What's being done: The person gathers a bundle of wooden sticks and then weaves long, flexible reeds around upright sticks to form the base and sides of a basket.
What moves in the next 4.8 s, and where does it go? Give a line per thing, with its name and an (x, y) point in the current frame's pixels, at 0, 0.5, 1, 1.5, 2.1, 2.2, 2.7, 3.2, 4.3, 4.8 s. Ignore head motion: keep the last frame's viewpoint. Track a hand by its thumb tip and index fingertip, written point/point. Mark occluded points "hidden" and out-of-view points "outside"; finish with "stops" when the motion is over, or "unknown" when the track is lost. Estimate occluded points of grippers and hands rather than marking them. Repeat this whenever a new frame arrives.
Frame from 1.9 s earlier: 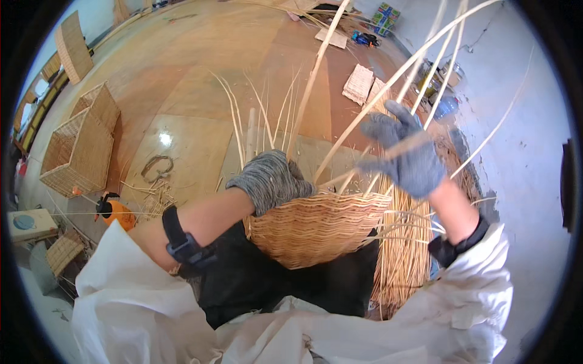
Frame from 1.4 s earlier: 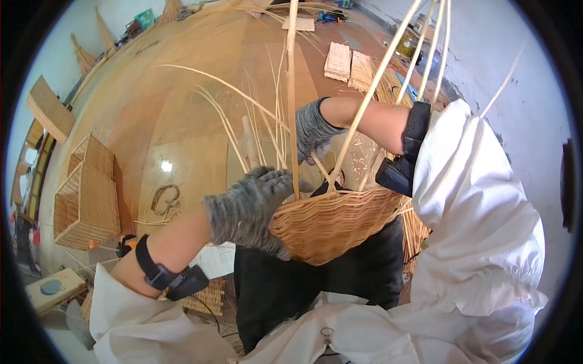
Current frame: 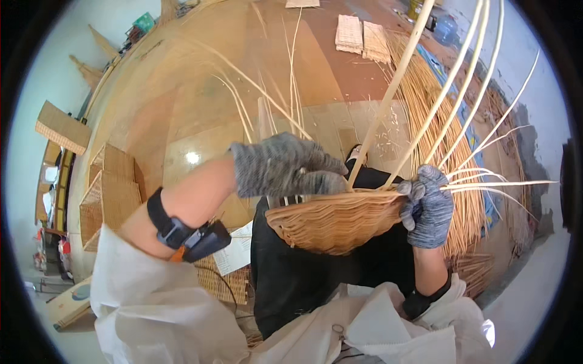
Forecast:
woven wicker basket: (335, 221) (333, 196) (327, 211) (346, 205) (358, 213) (360, 210) (345, 217) (348, 210) (343, 212) (351, 207)
left hand: (330, 195)/(335, 169) (323, 152)/(311, 146) (332, 181)/(328, 175) (344, 181)/(332, 174) (357, 186)/(340, 185) (361, 182)/(345, 182) (345, 198)/(356, 141) (350, 191)/(356, 145) (371, 188)/(361, 169) (369, 176)/(356, 170)
right hand: (428, 176)/(420, 165) (384, 124)/(377, 123) (381, 172)/(371, 162) (397, 166)/(395, 159) (366, 133)/(342, 110) (366, 110)/(352, 99) (338, 139)/(337, 135) (365, 86)/(349, 65) (417, 169)/(418, 160) (413, 159)/(409, 164)

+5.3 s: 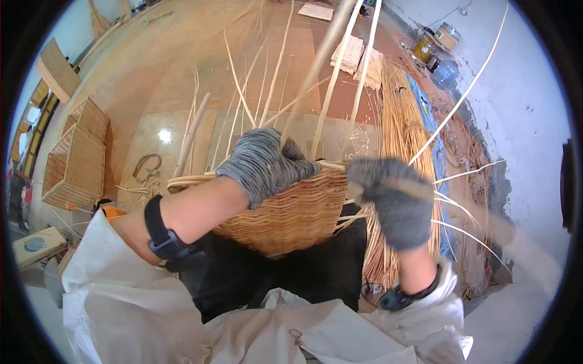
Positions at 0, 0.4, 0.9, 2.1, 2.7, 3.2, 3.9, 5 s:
woven wicker basket: (282, 214) (281, 215) (274, 213) (286, 202) (287, 205) (290, 206) (282, 202) (302, 224)
left hand: (307, 172)/(291, 164) (306, 176)/(307, 142) (296, 181)/(294, 158) (307, 163)/(304, 160) (306, 154)/(300, 156) (302, 164)/(301, 156) (293, 166)/(300, 147) (337, 183)/(338, 173)
right hand: (369, 178)/(365, 163) (332, 125)/(337, 127) (333, 168)/(347, 146) (359, 141)/(345, 138) (325, 159)/(339, 143) (297, 126)/(301, 121) (311, 91)/(313, 87) (400, 174)/(401, 159)

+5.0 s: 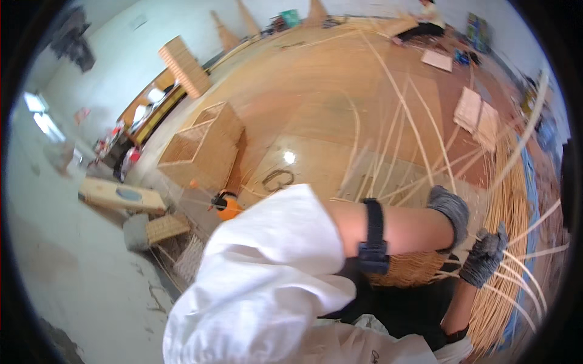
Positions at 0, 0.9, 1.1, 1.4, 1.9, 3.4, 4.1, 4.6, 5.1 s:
woven wicker basket: (412, 264) (403, 216) (434, 84) (469, 175) (404, 249) (391, 249) (410, 252) (413, 257) (418, 252)
thick wooden stick: hidden hidden hidden hidden hidden (467, 354) (452, 258) (486, 277) (504, 303)
left hand: (450, 233)/(452, 226) (360, 169)/(368, 162) (233, 19)/(259, 12) (350, 123)/(376, 116) (350, 198)/(361, 204) (339, 203)/(346, 198) (360, 207)/(368, 203) (368, 206)/(375, 203) (366, 202)/(375, 198)
right hand: (496, 237)/(499, 222) (465, 206)/(453, 194) (542, 98)/(530, 82) (551, 166)/(558, 160) (498, 265)/(508, 257) (455, 359)/(458, 350) (410, 298)/(415, 285) (476, 332)/(488, 301) (495, 303)/(497, 299)

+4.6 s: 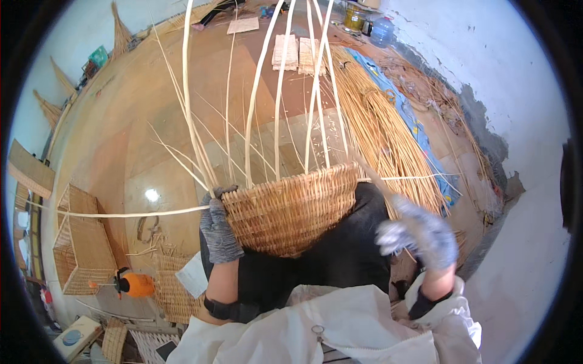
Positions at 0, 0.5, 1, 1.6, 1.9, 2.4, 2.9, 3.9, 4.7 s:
woven wicker basket: (290, 211) (291, 203) (286, 213) (281, 216) (271, 227) (268, 228) (289, 213) stops
thick wooden stick: (375, 180) (419, 181) (410, 199) (228, 119) (223, 142) (246, 168) hidden hidden (217, 146)
left hand: (214, 200)/(220, 191) (209, 197)/(216, 187) (231, 202)/(239, 183) (248, 211)/(246, 193) (253, 212)/(242, 200) (253, 210)/(245, 183) (250, 204)/(249, 190) (237, 198)/(239, 189) (255, 198)/(245, 195)
right hand: (409, 230)/(397, 196) (409, 187)/(409, 183) (402, 206)/(405, 206) (206, 89)/(208, 94) (196, 119)/(208, 120) (212, 136)/(227, 131) (220, 129)/(202, 120) (319, 196)/(311, 191) (287, 191)/(306, 180)

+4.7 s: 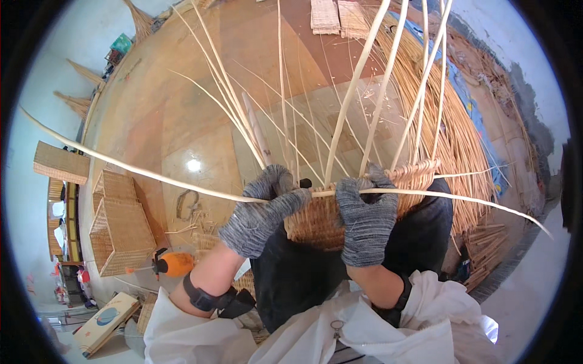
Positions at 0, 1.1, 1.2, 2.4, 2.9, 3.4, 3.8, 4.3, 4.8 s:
woven wicker basket: (342, 209) (333, 220) (332, 222) (338, 215) (334, 216) (337, 220) (345, 214) (335, 214) (337, 214)
thick wooden stick: (257, 132) (244, 167) (244, 168) hidden hidden (246, 137) (251, 133) (242, 141) (225, 160)
left hand: (306, 195)/(293, 190) (294, 206)/(282, 205) (298, 206)/(286, 205) (311, 210)/(321, 168) (300, 219)/(305, 177) (314, 220)/(309, 197) (324, 211)/(316, 200) (309, 199)/(303, 193) (308, 207)/(297, 199)
right hand: (344, 185)/(366, 171) (296, 101)/(293, 97) (301, 88)/(300, 90) (189, 160)/(187, 135) (376, 167)/(369, 165) (367, 196)/(363, 185) (380, 190)/(374, 185) (373, 221)/(361, 206) (293, 127)/(295, 120)

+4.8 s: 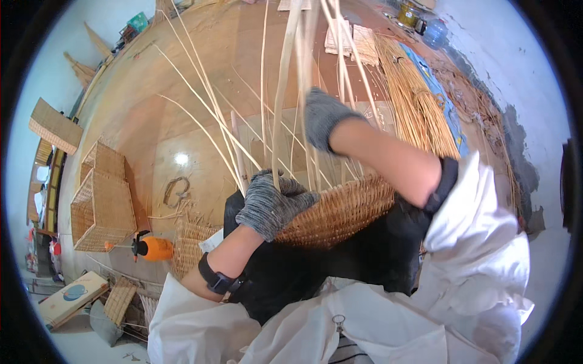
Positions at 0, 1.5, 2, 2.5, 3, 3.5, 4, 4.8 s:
woven wicker basket: (332, 212) (325, 221) (339, 218) (341, 214) (318, 222) (331, 217) (332, 220) (332, 214)
thick wooden stick: (238, 147) hidden (243, 164) (244, 173) (243, 160) (248, 160) (245, 158) (239, 163)
left hand: (307, 202)/(297, 195) (309, 219)/(320, 176) (330, 212)/(321, 201) (338, 194)/(325, 189) (330, 194)/(340, 146) (332, 200)/(334, 168) (346, 209)/(343, 196) (346, 184)/(336, 179)
right hand: (305, 129)/(307, 124) (381, 195)/(374, 190) (387, 189)/(382, 193) (389, 183)/(381, 177) (351, 170)/(353, 167) (314, 140)/(301, 134) (397, 208)/(391, 198) (413, 199)/(399, 188)

